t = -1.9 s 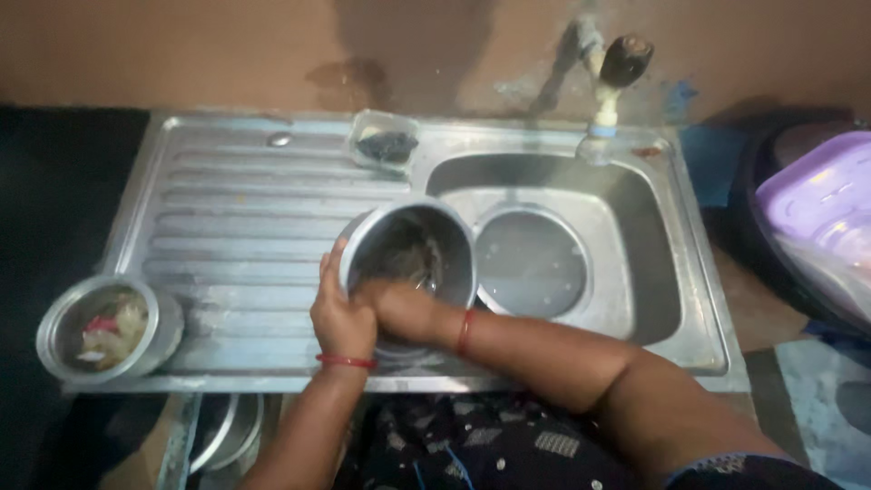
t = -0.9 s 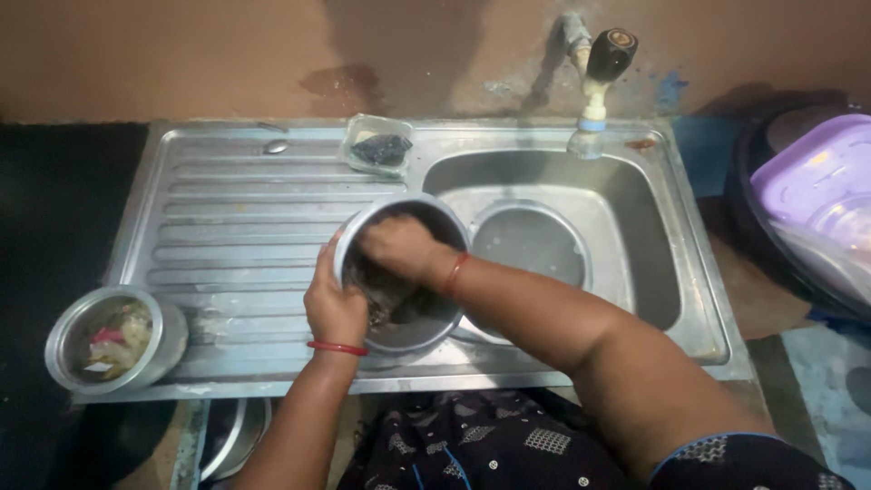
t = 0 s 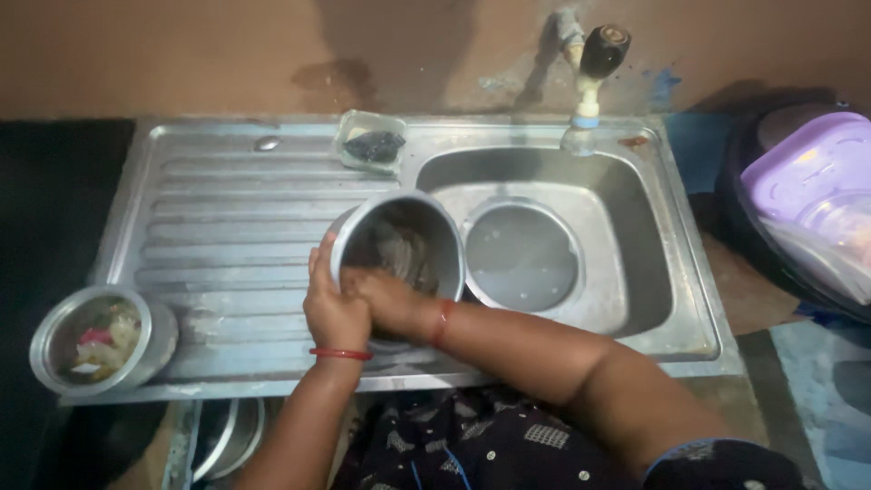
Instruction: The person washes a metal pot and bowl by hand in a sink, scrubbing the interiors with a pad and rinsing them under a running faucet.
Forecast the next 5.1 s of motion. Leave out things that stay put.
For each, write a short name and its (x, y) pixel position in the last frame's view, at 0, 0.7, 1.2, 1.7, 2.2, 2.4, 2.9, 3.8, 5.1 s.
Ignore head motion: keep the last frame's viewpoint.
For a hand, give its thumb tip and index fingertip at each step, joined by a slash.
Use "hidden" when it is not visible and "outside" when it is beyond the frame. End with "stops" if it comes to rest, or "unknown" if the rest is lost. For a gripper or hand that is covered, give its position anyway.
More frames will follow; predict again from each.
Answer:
metal pot with burnt bottom: (397, 267) (390, 267) (399, 265) (394, 271) (392, 268) (394, 273) (396, 276) (400, 279) (277, 283)
left hand: (344, 286)/(329, 233) (336, 292)/(324, 235) (345, 295)/(333, 237) (338, 299)/(323, 242) (335, 298)/(325, 239) (338, 301)/(324, 242) (340, 294)/(328, 235) (340, 296)/(334, 237) (245, 321)/(212, 276)
right hand: (351, 296)/(348, 292) (382, 278)/(380, 273) (376, 290)/(372, 282) (375, 273)/(371, 269) (368, 274)/(365, 270) (371, 262)/(369, 258) (366, 277)/(361, 270) (365, 276)/(360, 271) (403, 211)/(404, 204)

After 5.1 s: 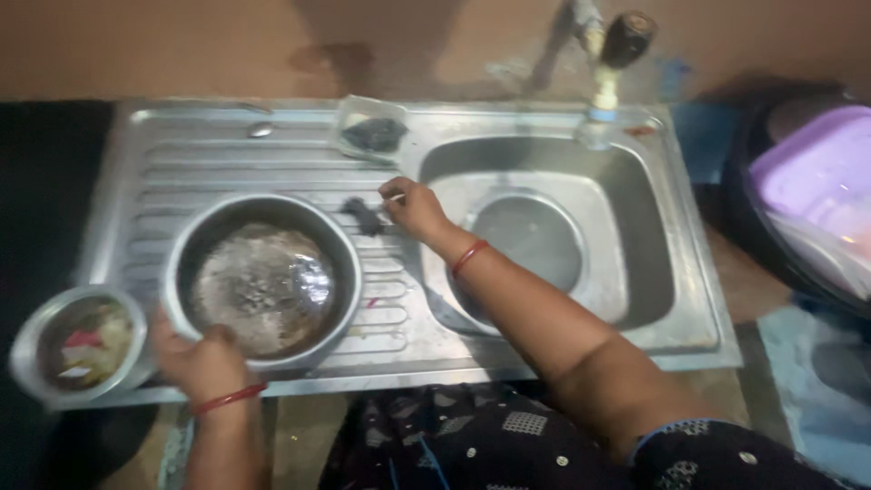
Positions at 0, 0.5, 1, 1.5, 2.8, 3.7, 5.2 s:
metal pot with burnt bottom: (263, 282) (437, 228) (491, 218) (520, 165) (484, 210) (460, 210) (261, 284)
steel wool scrubber: (362, 215) (362, 215) (362, 215) (362, 215) (362, 215) hidden (345, 210)
left hand: (230, 324)/(190, 277) (389, 257)/(367, 202) (451, 222)/(437, 177) (504, 209)/(535, 174) (438, 219)/(436, 165) (421, 246)/(414, 186) (215, 328)/(177, 291)
right hand: (389, 201)/(389, 194) (553, 216)/(541, 211) (490, 170)/(464, 159) (514, 208)/(504, 194) (512, 155)/(491, 150) (507, 204)/(494, 193) (369, 204)/(363, 189)

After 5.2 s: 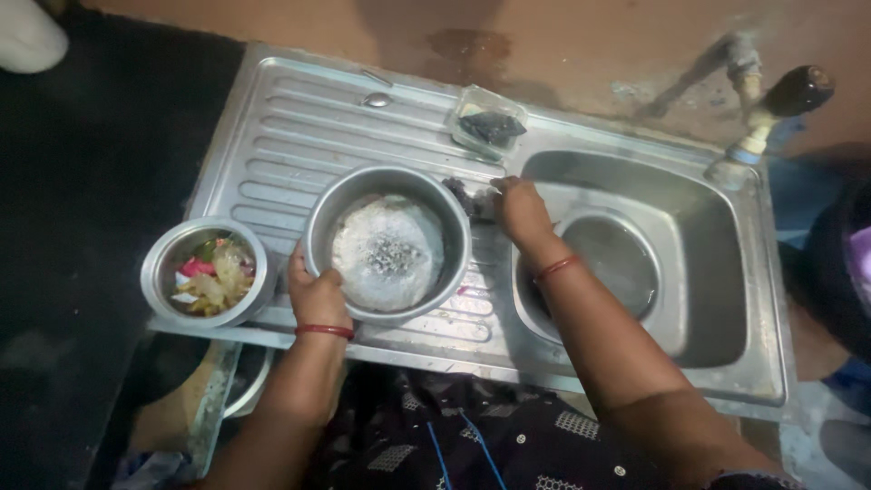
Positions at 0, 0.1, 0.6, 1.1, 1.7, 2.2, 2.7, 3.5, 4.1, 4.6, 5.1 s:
metal pot with burnt bottom: (388, 245) (387, 243) (403, 242) (396, 236) (396, 239) (399, 237) (414, 248) (432, 248) (444, 251) (462, 249) (461, 234)
steel wool scrubber: (470, 197) (473, 197) (526, 184) (607, 272) (726, 198) (660, 243) (596, 215) (397, 210) (419, 285) (479, 225) (479, 226)
left hand: (341, 274)/(316, 231) (341, 274)/(316, 231) (342, 272)/(313, 240) (344, 268)/(319, 237) (340, 263)/(314, 239) (342, 256)/(336, 231) (361, 261)/(351, 226) (372, 269)/(359, 222) (383, 273)/(374, 216) (443, 246)/(458, 194) (454, 220)/(478, 179)
right hand: (495, 198)/(491, 182) (490, 199)/(490, 182) (532, 182)/(527, 172) (592, 273)/(596, 278) (729, 209)/(720, 194) (652, 253)/(651, 247) (598, 208)/(590, 201) (395, 236)/(387, 220) (427, 282)/(427, 279) (472, 260)/(477, 247) (441, 257)/(447, 248)

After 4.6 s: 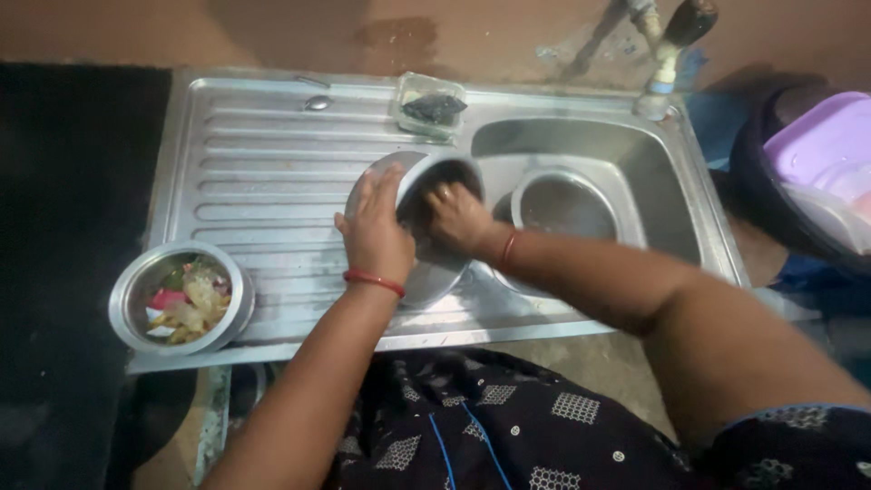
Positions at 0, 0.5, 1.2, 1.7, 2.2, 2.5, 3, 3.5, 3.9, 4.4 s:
metal pot with burnt bottom: (415, 227) (411, 213) (418, 210) (420, 210) (425, 212) (428, 211) (429, 206) (426, 220) (430, 215) (533, 178)
steel wool scrubber: (426, 200) (421, 203) (420, 201) (420, 199) (428, 197) (429, 210) (432, 233) (435, 258) (489, 196) (618, 189)
left hand: (396, 228)/(398, 174) (401, 201)/(415, 157) (402, 198)/(422, 152) (399, 200)/(415, 148) (408, 203)/(423, 151) (409, 196)/(428, 152) (404, 206)/(419, 157) (398, 218)/(404, 166) (387, 217)/(380, 163) (512, 188)/(532, 148)
right hand: (430, 240)/(432, 227) (399, 244)/(403, 234) (394, 243)/(399, 233) (408, 232)/(412, 228) (417, 224)/(420, 219) (381, 244)/(382, 222) (387, 258)/(385, 249) (438, 263)/(428, 259) (491, 211)/(481, 204) (613, 186)/(612, 183)

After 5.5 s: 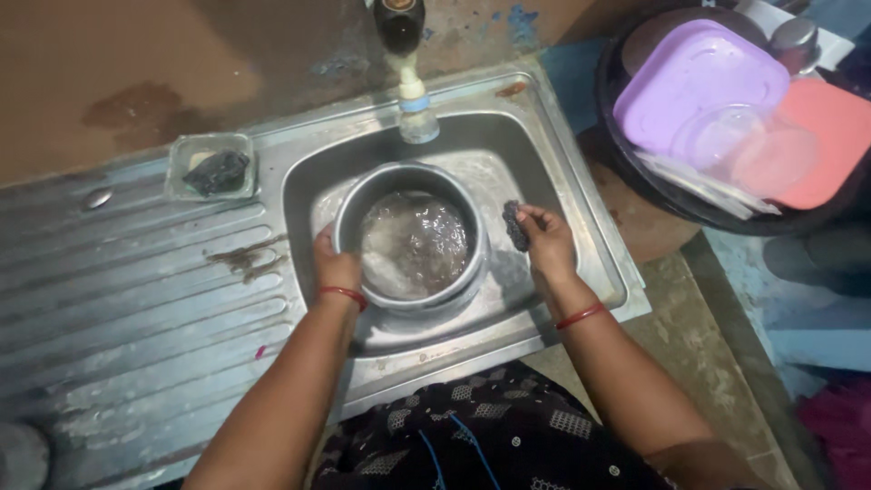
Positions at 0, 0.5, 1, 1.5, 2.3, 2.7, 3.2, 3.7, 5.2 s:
metal pot with burnt bottom: (408, 237) (381, 232) (355, 231) (103, 285) (115, 385) (128, 380) (142, 375) (131, 375) (106, 361)
steel wool scrubber: (516, 226) (489, 247) (471, 257) (373, 217) (1, 234) stops
dark scouring pad: (216, 171) (216, 171) (216, 171) (216, 171) (216, 171) (197, 173) (199, 176) (195, 177) (181, 200)
left hand: (355, 251)/(344, 218) (339, 261)/(356, 216) (399, 288)/(403, 277) (57, 353)/outside (64, 444)/(20, 418) (71, 436)/(35, 412) (83, 430)/(59, 402) (71, 433)/(45, 412) (37, 361)/outside
right hand: (519, 214)/(517, 210) (490, 234)/(487, 229) (461, 239)/(455, 234) (409, 227)/(392, 217) (113, 178)/(107, 165) (200, 193)/(169, 172) (200, 182)/(168, 166) (202, 190)/(167, 178) (165, 218)/(156, 195)

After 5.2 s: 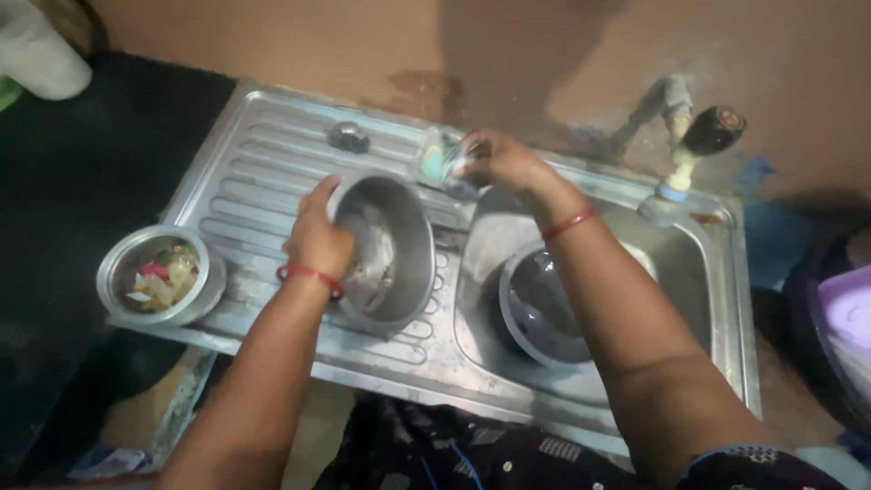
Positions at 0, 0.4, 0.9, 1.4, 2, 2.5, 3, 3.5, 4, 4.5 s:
metal pot with burnt bottom: (374, 253) (409, 243) (412, 240) (409, 244) (411, 244) (410, 242) (398, 239) (403, 241) (420, 240) (427, 241)
dark scouring pad: (465, 169) (398, 252) (377, 271) (366, 265) (376, 264) (384, 263) (392, 259) (399, 255) (438, 259) (459, 242)
left hand: (342, 227)/(335, 178) (406, 188)/(411, 157) (404, 169)/(406, 165) (402, 170)/(403, 168) (408, 179)/(407, 173) (416, 179)/(418, 169) (407, 178)/(411, 168) (426, 187)/(432, 179) (460, 186)/(466, 184) (463, 183)/(466, 187)
right hand: (457, 175)/(458, 156) (387, 272)/(382, 251) (372, 268)/(362, 250) (372, 261)/(356, 245) (395, 246)/(389, 232) (387, 256)/(381, 232) (387, 216)/(366, 219) (396, 239)/(398, 225) (417, 282)/(417, 268) (456, 265)/(443, 245)

